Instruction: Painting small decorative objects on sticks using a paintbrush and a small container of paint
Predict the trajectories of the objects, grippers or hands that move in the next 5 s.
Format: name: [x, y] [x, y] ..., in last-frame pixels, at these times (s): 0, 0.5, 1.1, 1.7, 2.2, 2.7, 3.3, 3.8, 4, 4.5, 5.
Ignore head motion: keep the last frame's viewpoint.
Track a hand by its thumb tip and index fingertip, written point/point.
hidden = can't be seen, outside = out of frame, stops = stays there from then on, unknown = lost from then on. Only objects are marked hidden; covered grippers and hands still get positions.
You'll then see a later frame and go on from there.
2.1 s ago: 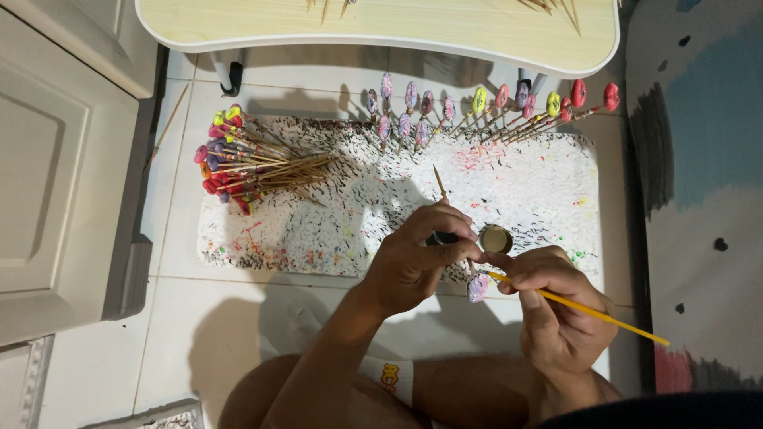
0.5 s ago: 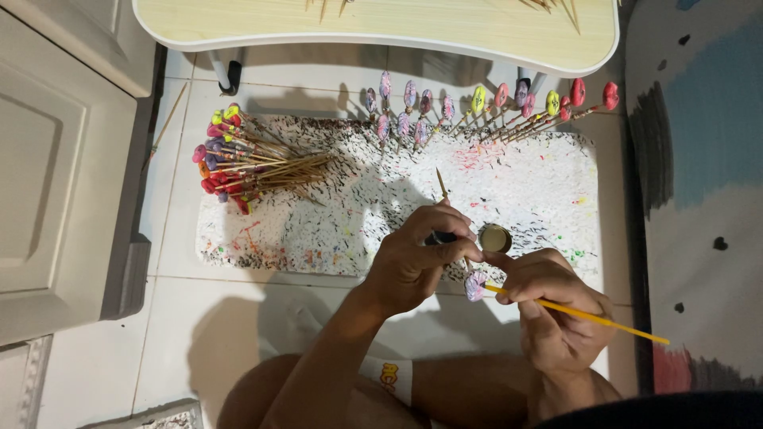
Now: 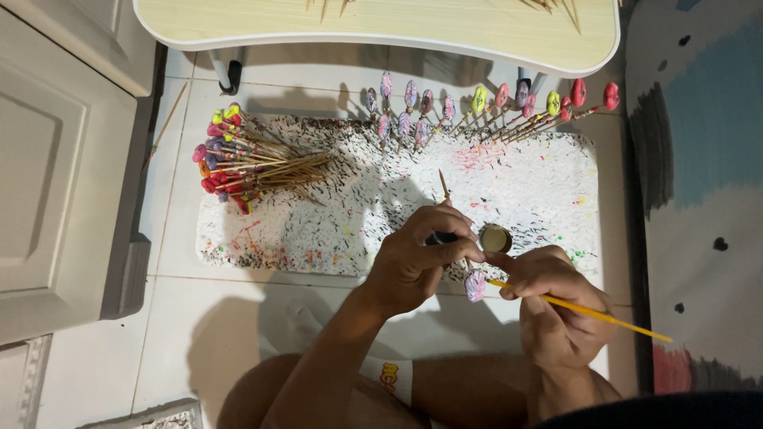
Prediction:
yellow paintbrush: [578, 309] [579, 316] [577, 315] [573, 310] [577, 315] [569, 318] [569, 314] [568, 321] [568, 311] [565, 312] [589, 300]
lilac ornament on a wooden stick: [475, 286] [474, 285] [474, 285] [470, 283] [471, 282] [468, 282] [468, 278] [466, 276] [468, 274] [469, 269] [470, 254]
left hand: [458, 250]/[482, 261] [452, 249]/[479, 261] [445, 256]/[480, 262] [450, 255]/[480, 259] [446, 257]/[480, 260] [454, 251]/[478, 258] [460, 250]/[479, 254] [459, 246]/[477, 252] [454, 246]/[480, 247] [446, 244]/[478, 247] [453, 238]/[473, 228]
right hand: [527, 293]/[520, 288] [527, 305]/[523, 303] [529, 304]/[520, 302] [525, 299]/[517, 296] [526, 302]/[521, 304] [518, 310]/[508, 309] [524, 303]/[516, 300] [515, 311]/[506, 310] [519, 304]/[512, 301] [513, 305]/[506, 304] [552, 291]/[534, 293]

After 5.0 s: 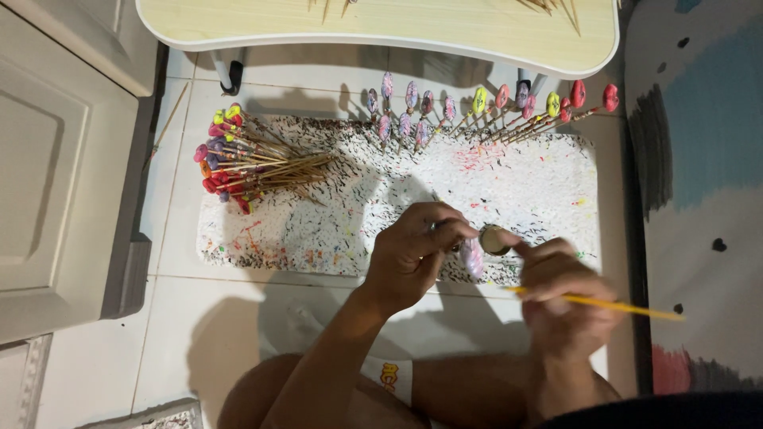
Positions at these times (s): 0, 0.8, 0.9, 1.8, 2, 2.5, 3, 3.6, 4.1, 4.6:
yellow paintbrush: [593, 303] [588, 247] [585, 245] [508, 232] [509, 233] [507, 223] [457, 223] [460, 160] [455, 159] [455, 155]
lilac ornament on a wooden stick: [472, 256] [462, 217] [461, 217] [446, 179] [445, 179] [456, 189] [464, 202] [473, 137] [460, 129] [462, 124]
left hand: [455, 240]/[476, 230] [448, 225]/[452, 219] [448, 225]/[452, 221] [432, 212]/[442, 205] [429, 211]/[443, 205] [433, 217]/[442, 203] [448, 219]/[446, 206] [399, 223]/[383, 191] [402, 229]/[383, 192] [402, 230]/[383, 193]
right hand: [555, 293]/[536, 295] [571, 249]/[548, 236] [569, 247]/[549, 234] [497, 233]/[490, 233] [497, 233]/[488, 237] [501, 223]/[484, 221] [447, 215]/[444, 215] [451, 150]/[451, 153] [444, 145]/[446, 150] [444, 146]/[446, 149]

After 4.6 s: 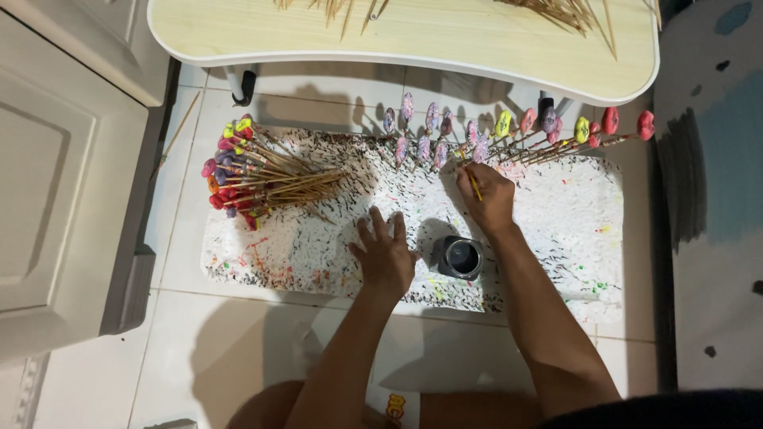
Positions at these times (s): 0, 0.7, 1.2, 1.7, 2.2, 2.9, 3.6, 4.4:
yellow paintbrush: [472, 181] [480, 190] [481, 195] [481, 195] [369, 297] outside outside [461, 284]
lilac ornament on a wooden stick: hidden hidden hidden hidden hidden hidden outside [225, 327]
left hand: [414, 255]/[395, 216] [415, 256]/[394, 218] [414, 254]/[395, 217] [415, 253]/[396, 217] [347, 302]/[351, 292] outside outside [258, 339]/[274, 316]
right hand: [460, 171]/[462, 175] [458, 188]/[464, 177] [489, 205]/[487, 201] [495, 214]/[486, 202] [393, 298]/[377, 291] outside outside [447, 280]/[439, 273]

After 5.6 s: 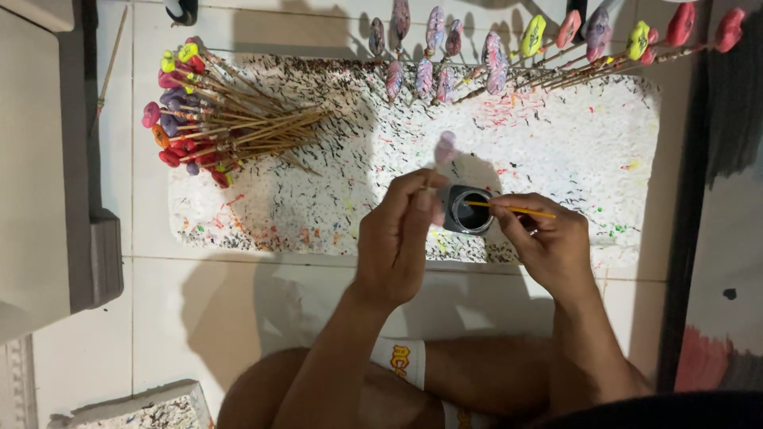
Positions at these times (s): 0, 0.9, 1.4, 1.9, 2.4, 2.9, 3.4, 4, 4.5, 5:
yellow paintbrush: [510, 209] [643, 306] [617, 326] [618, 327] [602, 335] [606, 329] [612, 331] [609, 331] [612, 321] [600, 346]
lilac ornament on a wooden stick: [445, 149] [488, 250] [484, 270] [483, 274] stops
left hand: [419, 197]/[446, 180] [465, 261]/[485, 263] [459, 275]/[467, 281] [456, 278]/[463, 285] [452, 279]/[458, 286] [456, 276]/[468, 281] [454, 278]/[468, 283] [454, 282]/[467, 288] [457, 275]/[471, 283] [452, 279]/[462, 284]
right hand: [495, 210]/[491, 206] [577, 287]/[571, 280] [532, 304]/[533, 300] [532, 305]/[531, 303] [517, 311]/[516, 304] [527, 303]/[525, 299] [531, 303]/[529, 299] [530, 301]/[529, 296] [537, 288]/[534, 282] [522, 316]/[515, 312]

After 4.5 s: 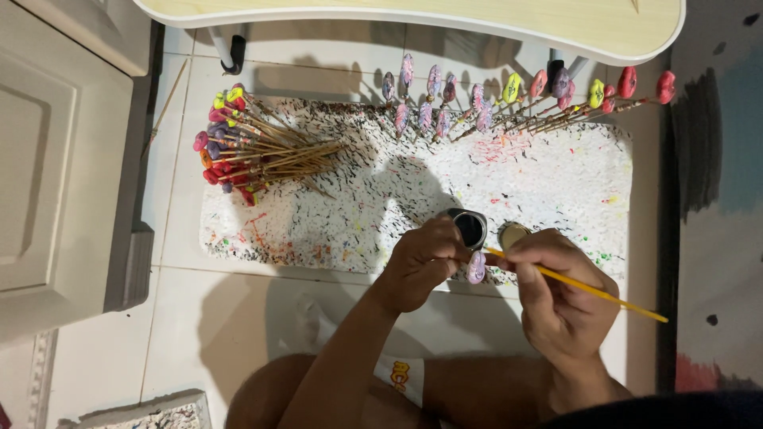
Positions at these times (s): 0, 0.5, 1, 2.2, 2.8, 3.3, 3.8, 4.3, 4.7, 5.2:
yellow paintbrush: [575, 284] [567, 303] [566, 305] [507, 231] [496, 230] [602, 269] [570, 277] [567, 278] [571, 280] [586, 269]
lilac ornament on a wooden stick: [477, 267] [473, 263] [470, 261] [427, 179] [419, 171] [478, 218] [491, 231] stops
left hand: [454, 266]/[466, 272] [450, 266]/[458, 270] [447, 266]/[460, 266] [421, 209]/[441, 215] [416, 210]/[432, 199] [491, 253]/[509, 248] [500, 271]/[520, 258] [501, 269]/[519, 259] [501, 270]/[520, 257] [502, 264]/[522, 253]
right hand: [516, 264]/[514, 257] [506, 287]/[500, 281] [506, 286]/[502, 282] [496, 235]/[491, 236] [489, 235]/[483, 231] [604, 264]/[570, 253] [526, 263]/[530, 253] [523, 263]/[528, 253] [529, 264]/[531, 254] [549, 247]/[541, 249]

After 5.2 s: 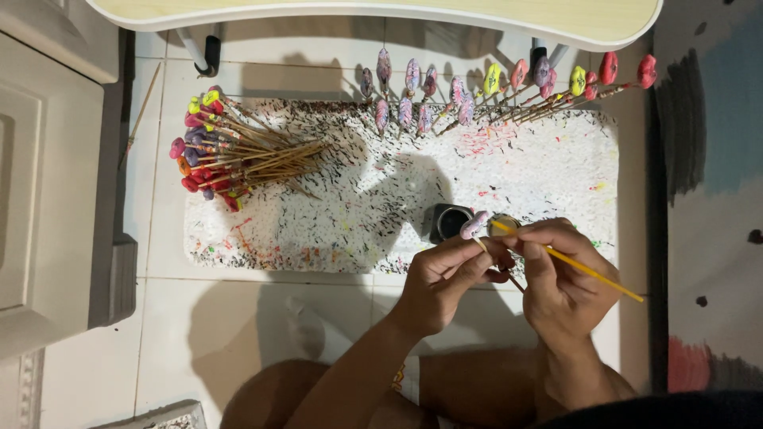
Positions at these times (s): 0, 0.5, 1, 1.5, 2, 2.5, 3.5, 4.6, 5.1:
yellow paintbrush: [566, 260] [556, 270] [553, 274] [570, 256] [477, 216] [496, 214] [528, 271] [541, 269] [534, 272]
lilac ornament on a wooden stick: [475, 225] [472, 225] [471, 225] [446, 229] [380, 166] [399, 173] [458, 222] stops
left hand: [483, 258]/[503, 245] [487, 257]/[504, 252] [481, 265]/[499, 255] [433, 224]/[450, 243] [383, 197]/[404, 184] [402, 204]/[424, 193] [481, 250]/[490, 235] [480, 249]/[497, 240] [478, 248]/[491, 242]
right hand: [529, 240]/[521, 242] [513, 249]/[510, 251] [511, 258]/[512, 252] [546, 249]/[530, 239] [470, 225]/[464, 220] [486, 219]/[476, 215] [490, 246]/[486, 249] [505, 242]/[500, 245] [498, 247]/[493, 249]

